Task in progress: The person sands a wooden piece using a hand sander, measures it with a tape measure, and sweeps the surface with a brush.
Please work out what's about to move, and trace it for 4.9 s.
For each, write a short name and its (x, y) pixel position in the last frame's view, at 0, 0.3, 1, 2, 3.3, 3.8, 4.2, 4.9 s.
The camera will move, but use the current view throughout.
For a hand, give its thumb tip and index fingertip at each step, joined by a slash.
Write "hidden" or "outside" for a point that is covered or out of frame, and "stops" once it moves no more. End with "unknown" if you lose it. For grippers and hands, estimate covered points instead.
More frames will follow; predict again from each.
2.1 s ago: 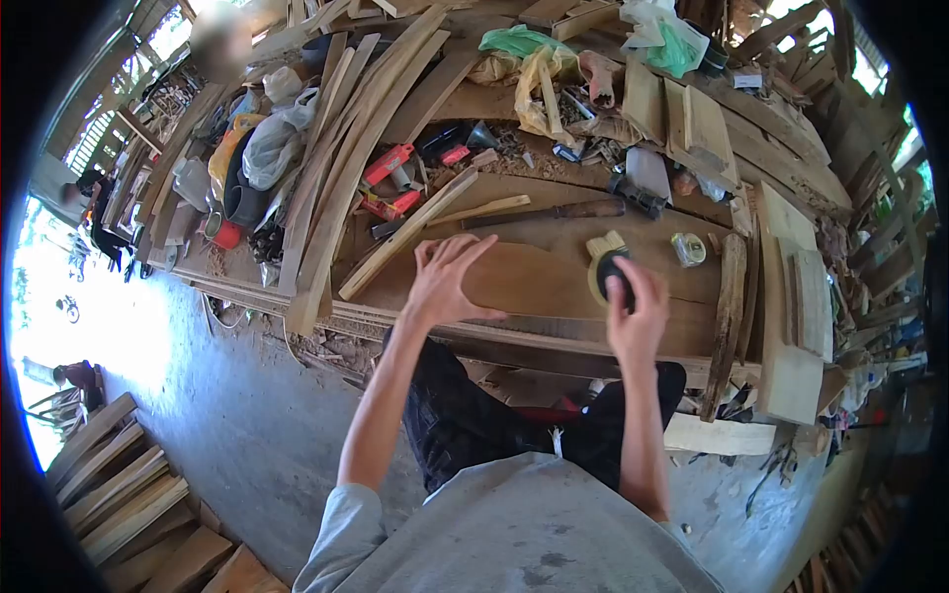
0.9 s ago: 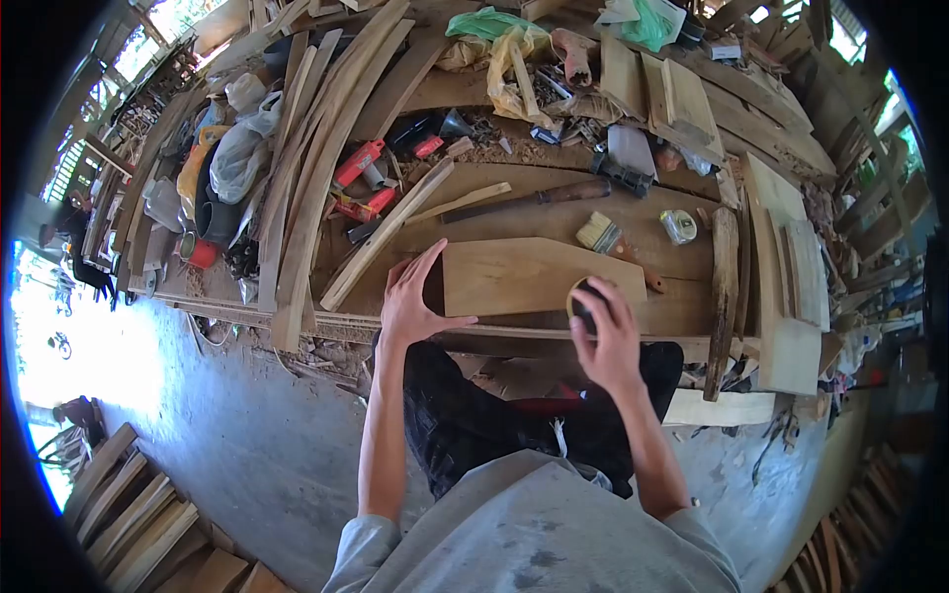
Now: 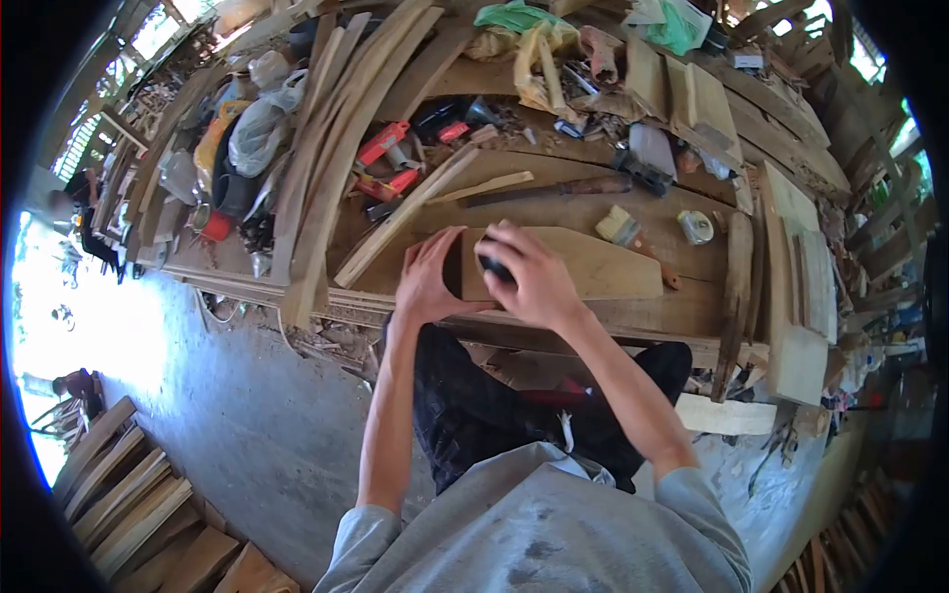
round black hand sander: (497, 261) (619, 281) (538, 243) (550, 295) (613, 250) (488, 295) (614, 275) (578, 262)
tapered wooden board: (560, 265) (560, 267) (560, 264) (554, 265) (544, 260) (550, 260) (543, 260) (538, 258)
right hand: (489, 272)/(483, 246) (612, 287)/(617, 261) (531, 250)/(532, 215) (538, 307)/(534, 283) (601, 250)/(606, 228) (472, 306)/(461, 280) (605, 280)/(607, 253) (564, 261)/(568, 239)

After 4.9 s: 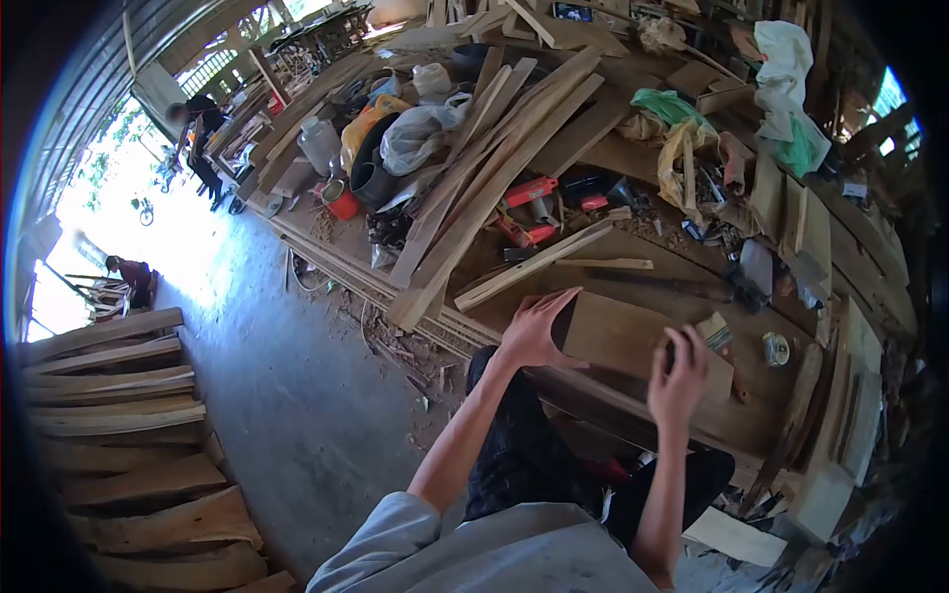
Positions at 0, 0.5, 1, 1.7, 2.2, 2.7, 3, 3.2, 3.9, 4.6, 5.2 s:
round black hand sander: (673, 356) (677, 371) (568, 331) (670, 372) (715, 374) (639, 363) (673, 360) (577, 354) (577, 333) (600, 305) (655, 366)
left hand: (582, 362)/(579, 283) (581, 366)/(579, 288) (565, 346)/(573, 288) (578, 366)/(578, 288) (578, 364)/(577, 286) (578, 363)/(577, 288) (581, 364)/(578, 287) (574, 360)/(574, 288) (573, 360)/(571, 289) (577, 363)/(571, 290) (582, 366)/(575, 288)
right hand: (662, 351)/(671, 333) (665, 370)/(676, 349) (552, 334)/(561, 307) (658, 370)/(675, 349) (703, 367)/(719, 352) (629, 361)/(641, 340) (661, 355)/(680, 338) (571, 361)/(580, 336) (567, 343)/(578, 318) (589, 306)/(598, 283) (646, 362)/(656, 340)

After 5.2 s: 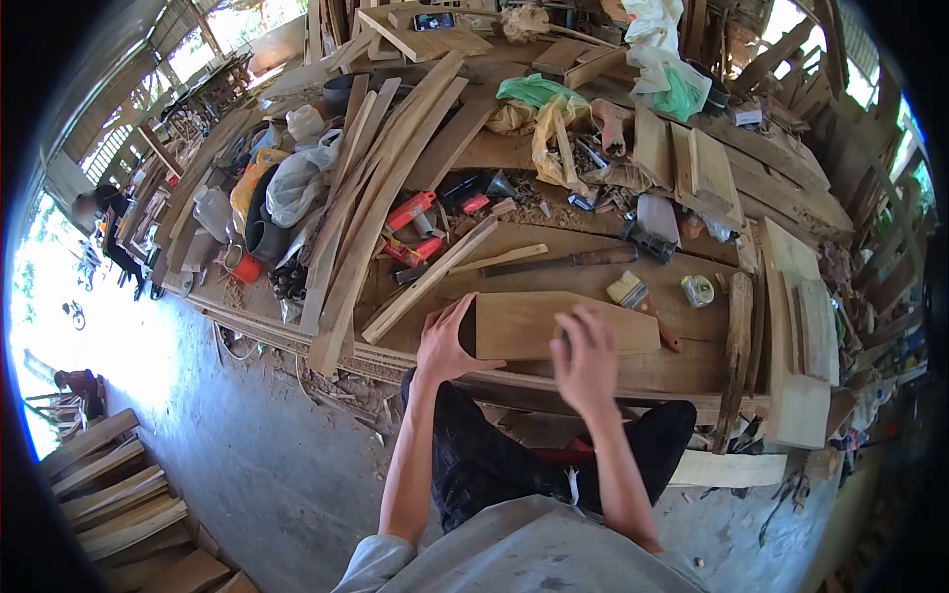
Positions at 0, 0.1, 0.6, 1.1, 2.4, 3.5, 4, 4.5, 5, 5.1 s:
round black hand sander: (569, 344) (526, 352) (590, 334) (623, 339) (550, 328) (622, 323) (635, 327) (541, 354) (501, 361) (507, 322)
left hand: (500, 364)/(472, 292) (499, 363)/(471, 291) (500, 363)/(472, 291) (500, 363)/(471, 291) (476, 414)/(499, 404) (506, 350)/(476, 273) (496, 376)/(478, 289) (497, 366)/(483, 285) stops
right hand: (560, 342)/(563, 319) (515, 359)/(513, 332) (577, 333)/(589, 308) (611, 338)/(621, 314) (537, 329)/(551, 295) (607, 322)/(627, 296) (626, 324)/(635, 305) (533, 358)/(532, 332) (494, 372)/(491, 345) (494, 343)/(492, 315)

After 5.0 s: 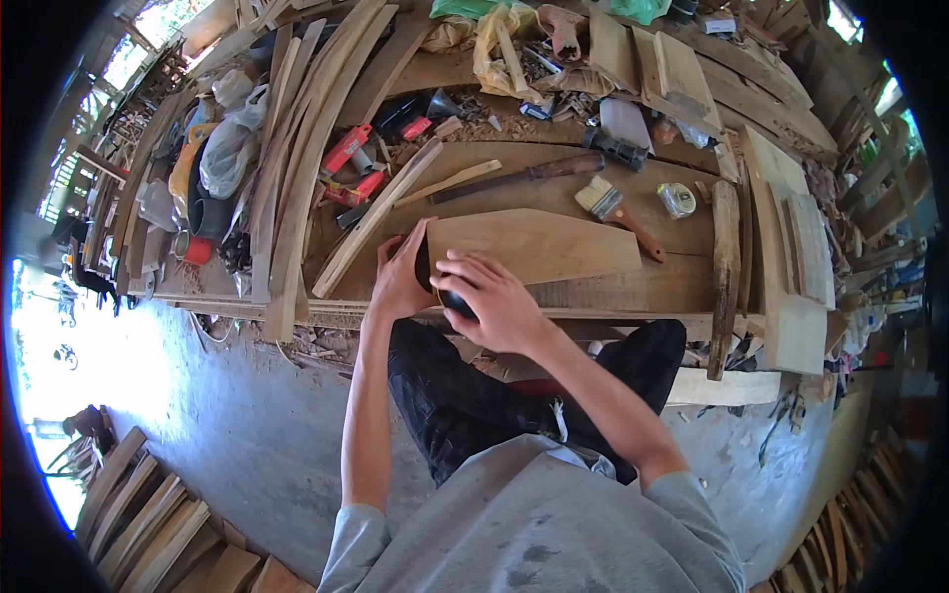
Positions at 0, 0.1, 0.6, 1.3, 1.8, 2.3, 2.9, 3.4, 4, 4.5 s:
round black hand sander: (458, 296) (460, 251) (439, 240) (624, 256) (459, 282) (510, 260) (455, 234) (607, 232) (536, 261) (454, 289)
right hand: (452, 309)/(443, 280) (448, 277)/(442, 246) (432, 253)/(424, 224) (610, 254)/(619, 226) (444, 295)/(442, 260) (491, 268)/(507, 243) (439, 241)/(452, 217) (587, 227)/(598, 211) (525, 270)/(529, 241) (450, 292)/(446, 268)

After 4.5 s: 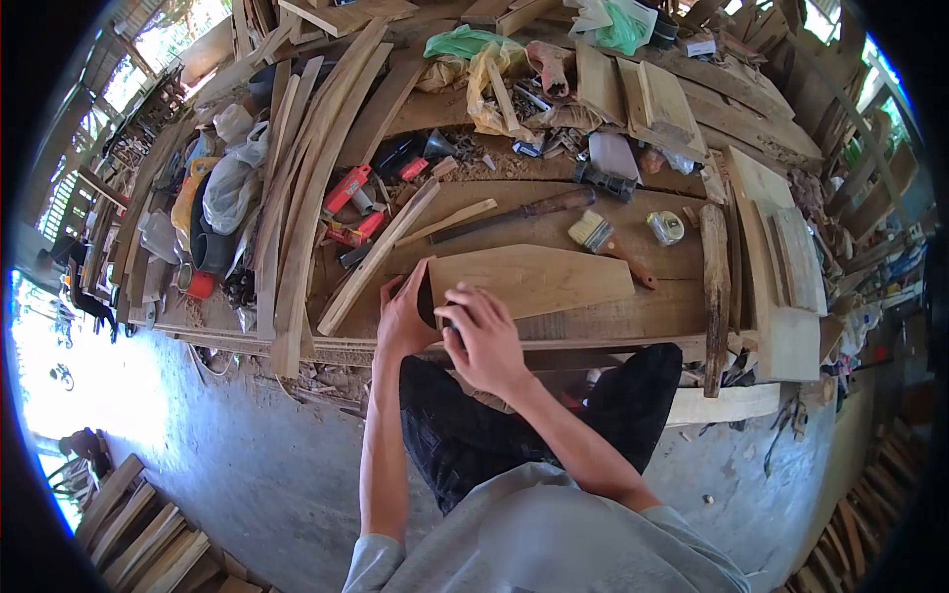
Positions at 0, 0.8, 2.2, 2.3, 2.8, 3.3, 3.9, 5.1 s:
round black hand sander: (457, 326) (476, 305) (506, 294) (473, 288) (517, 249) (468, 312) (546, 282) (515, 249)
right hand: (453, 328)/(449, 306) (471, 308)/(475, 291) (499, 310)/(497, 278) (468, 306)/(464, 273) (506, 256)/(509, 227) (460, 325)/(456, 293) (537, 287)/(544, 258) (504, 265)/(504, 236)

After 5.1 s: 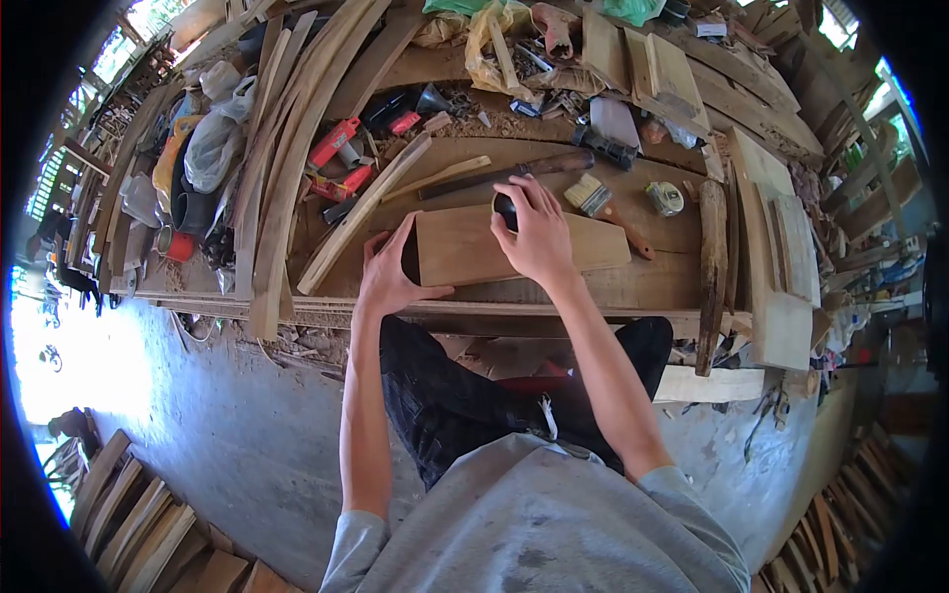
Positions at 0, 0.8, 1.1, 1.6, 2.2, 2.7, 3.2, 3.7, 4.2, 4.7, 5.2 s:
round black hand sander: (509, 208) (469, 262) (503, 261) (441, 242) (506, 223) (580, 256) (454, 270) (478, 233) (411, 241) (603, 256) (584, 245)
tapered wooden board: (520, 245) (523, 241) (521, 243) (521, 241) (518, 244) (516, 245) (526, 242) (525, 245) (500, 248) stops
left hand: (449, 293)/(411, 210) (441, 288)/(415, 210) (444, 293)/(416, 209) (444, 290)/(412, 212) (448, 291)/(414, 210) (449, 294)/(415, 209) (436, 292)/(410, 212) (444, 292)/(411, 212) (429, 294)/(380, 202) (604, 256)/(617, 235) (587, 248)/(594, 232)
right hand: (496, 223)/(498, 193) (468, 266)/(472, 233) (497, 269)/(498, 234) (432, 251)/(432, 220) (496, 227)/(503, 201) (567, 261)/(576, 231) (446, 284)/(445, 253) (465, 246)/(469, 214) (560, 269)/(597, 201) (572, 277)/(598, 223) (568, 278)/(595, 224)

